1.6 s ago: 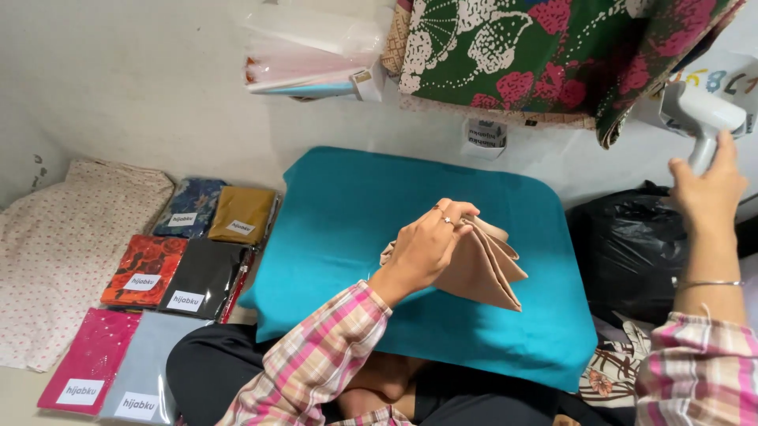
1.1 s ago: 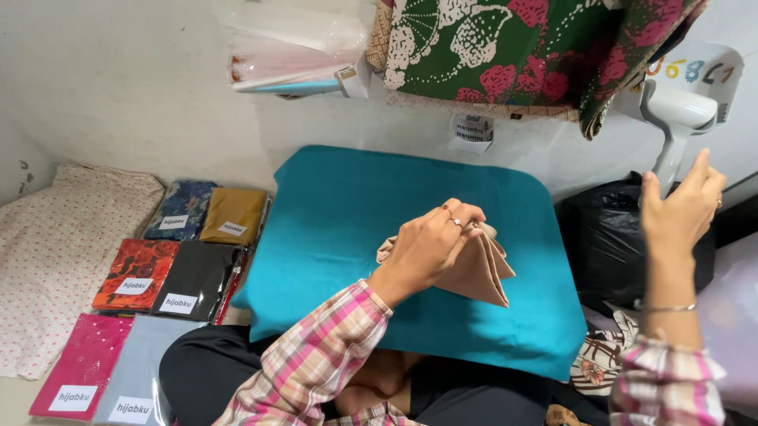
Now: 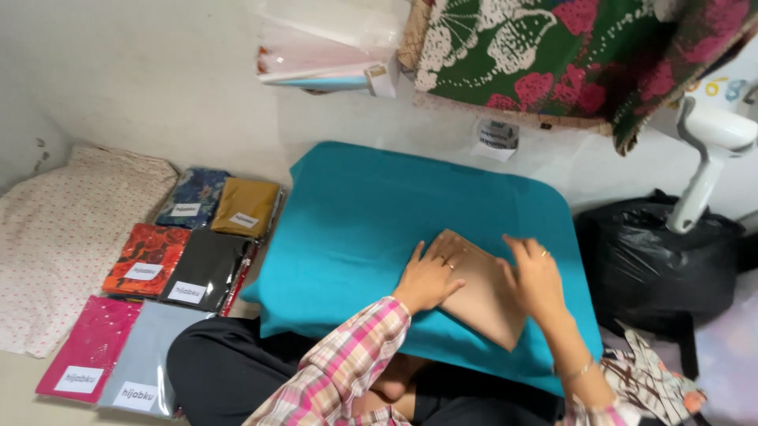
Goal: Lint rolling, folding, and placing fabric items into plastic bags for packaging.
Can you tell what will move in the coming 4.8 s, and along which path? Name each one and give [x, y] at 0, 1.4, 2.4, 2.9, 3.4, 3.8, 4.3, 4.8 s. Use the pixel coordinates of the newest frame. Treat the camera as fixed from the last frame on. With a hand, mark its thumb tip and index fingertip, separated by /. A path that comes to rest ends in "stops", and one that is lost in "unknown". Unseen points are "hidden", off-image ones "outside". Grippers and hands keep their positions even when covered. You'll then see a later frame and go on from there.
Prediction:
clear plastic bag: hidden hidden outside [394, 259] [388, 315] [392, 308] [371, 294] [347, 270]
left hand: [464, 282]/[461, 252] outside outside [373, 305]/[363, 295] [343, 301]/[321, 256] [351, 314]/[353, 299] [363, 287]/[355, 265] [369, 306]/[356, 254]
right hand: [500, 268]/[504, 242] [466, 292]/[474, 263] [466, 289]/[473, 263] [453, 300]/[480, 252] [432, 311]/[427, 318] [452, 303]/[443, 309] [429, 326]/[416, 323] [449, 329]/[444, 320]

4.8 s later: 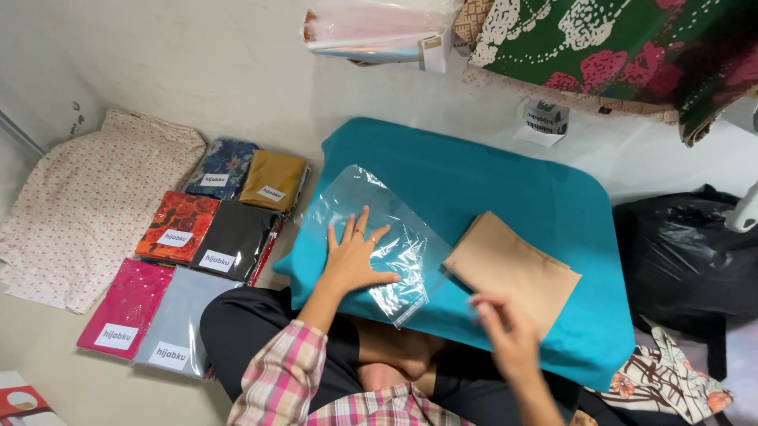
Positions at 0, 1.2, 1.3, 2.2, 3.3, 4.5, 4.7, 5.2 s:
folded beige cloth: [513, 273] [535, 298] [528, 296] [514, 295] [508, 292] [434, 304] [431, 304] [433, 291]
clear plastic bag: [379, 243] [378, 229] [378, 229] [378, 229] [372, 229] [361, 221] [355, 221] [390, 222]
left hand: [398, 280]/[385, 226] [480, 282]/[515, 261] [482, 279]/[508, 258] [477, 277]/[483, 267] [390, 282]/[391, 280] [389, 291]/[395, 261] [392, 292]/[404, 262] [428, 327]/[443, 299]
right hand: [484, 309]/[478, 299] [571, 319]/[571, 293] [556, 303]/[548, 274] [534, 313]/[538, 257] [526, 315]/[518, 298] [448, 315]/[448, 306] [444, 319]/[443, 305] [449, 308]/[445, 292]

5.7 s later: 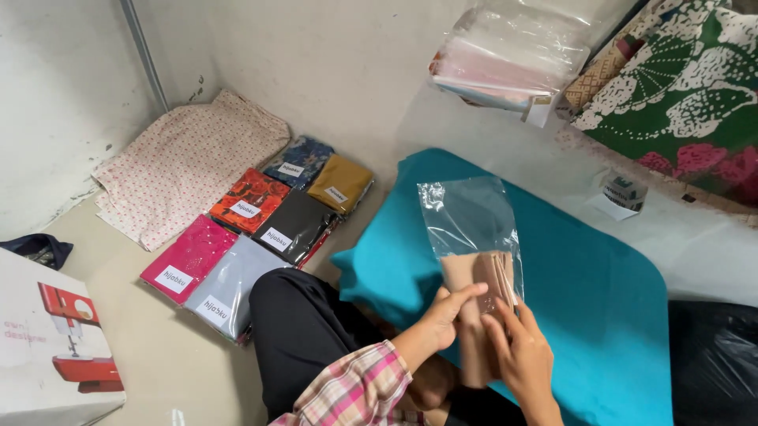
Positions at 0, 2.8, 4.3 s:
folded beige cloth: [480, 308] [484, 344] [475, 347]
clear plastic bag: [471, 248] [474, 322] [470, 336]
left hand: [477, 285]/[471, 285] [469, 348]/[474, 340] [456, 255]/[453, 253]
right hand: [489, 322]/[497, 302] [503, 382]/[509, 359] [514, 372]/[507, 362]

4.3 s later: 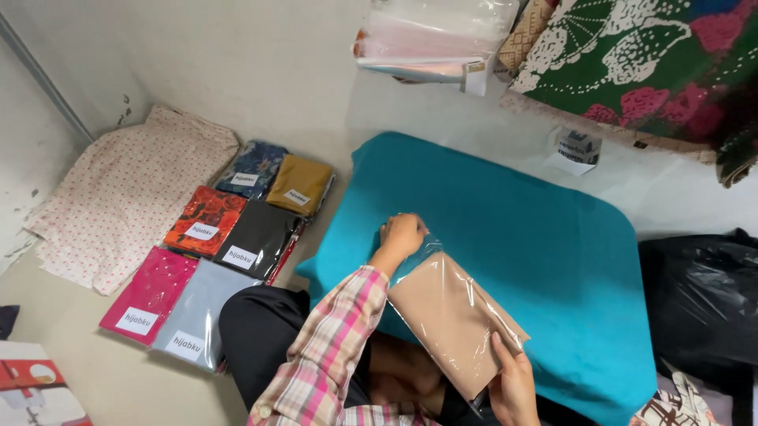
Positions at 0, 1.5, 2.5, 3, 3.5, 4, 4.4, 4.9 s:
folded beige cloth: [456, 322] [451, 325] [436, 284] [439, 264] [431, 253] [430, 257] [431, 258] [428, 251]
clear plastic bag: [450, 312] [446, 314] [430, 271] [442, 276] [434, 267] [434, 271] [435, 275] [432, 266]
left hand: [423, 232]/[421, 230] [421, 225]/[425, 216] [493, 319]/[485, 322] [443, 346]/[450, 311] [420, 334]/[428, 310] [424, 343]/[435, 315] [421, 357]/[436, 315] [424, 306]/[429, 296]
right hand: [497, 340]/[490, 330] [491, 352]/[482, 345] [480, 331]/[474, 316] [474, 300]/[465, 297] [482, 280]/[459, 271] [447, 341]/[443, 320] [453, 323]/[452, 290] [471, 337]/[469, 311]

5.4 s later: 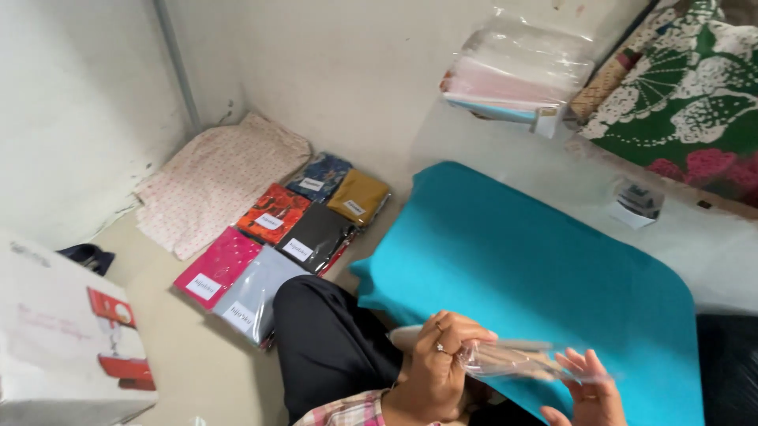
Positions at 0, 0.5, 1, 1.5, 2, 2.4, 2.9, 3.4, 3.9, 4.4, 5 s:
folded beige cloth: [486, 359] [492, 401] [478, 410] [434, 275] [459, 294] [457, 296] [457, 296] [457, 296] [457, 296] [452, 295] [462, 299]
clear plastic bag: [503, 361] [498, 392] [491, 398] [457, 287] [476, 302] [471, 305] [471, 305] [471, 305] [471, 305] [465, 301] [473, 310]
white hijabku label card: hidden hidden hidden hidden hidden hidden hidden hidden [628, 278] [588, 376] [536, 376]
left hand: [479, 339]/[491, 338] [471, 374]/[487, 372] [452, 343]/[467, 341] [531, 266]/[528, 261] [474, 263]/[482, 246] [464, 285]/[459, 252] [468, 289]/[464, 256] [468, 287]/[462, 253] [469, 288]/[470, 256] [521, 377]/[521, 377] [528, 389]/[538, 379]
right hand: [545, 411]/[585, 356] [555, 404]/[538, 393] [530, 423]/[530, 407] [508, 349]/[498, 340] [552, 349]/[560, 330] [458, 306]/[478, 277] [646, 224]/[646, 212] [632, 217]/[638, 216] [637, 297]/[628, 277] [594, 389]/[607, 362] [544, 390]/[551, 358]

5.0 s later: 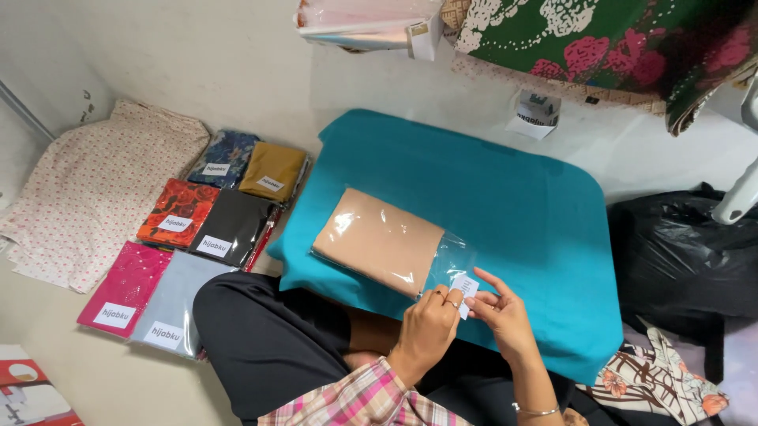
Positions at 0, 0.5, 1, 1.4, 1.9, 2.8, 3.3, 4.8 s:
clear plastic bag: [393, 248] [393, 254] [392, 264] stops
white hijabku label card: [463, 292] [450, 274] [413, 266] [411, 263] [395, 258] [348, 222] stops
left hand: [450, 307]/[457, 296] [452, 320]/[451, 291] [457, 336]/[460, 318] [450, 337]/[462, 312] [451, 338]/[462, 311] [450, 341]/[461, 314] [372, 245]/[373, 221] [373, 253]/[366, 223]
right hand: [470, 303]/[475, 272] [459, 284]/[466, 272] [428, 284]/[424, 266] [422, 285]/[410, 266] [412, 293]/[400, 269] [368, 255]/[356, 231] [373, 264]/[366, 243] [369, 260]/[359, 230]

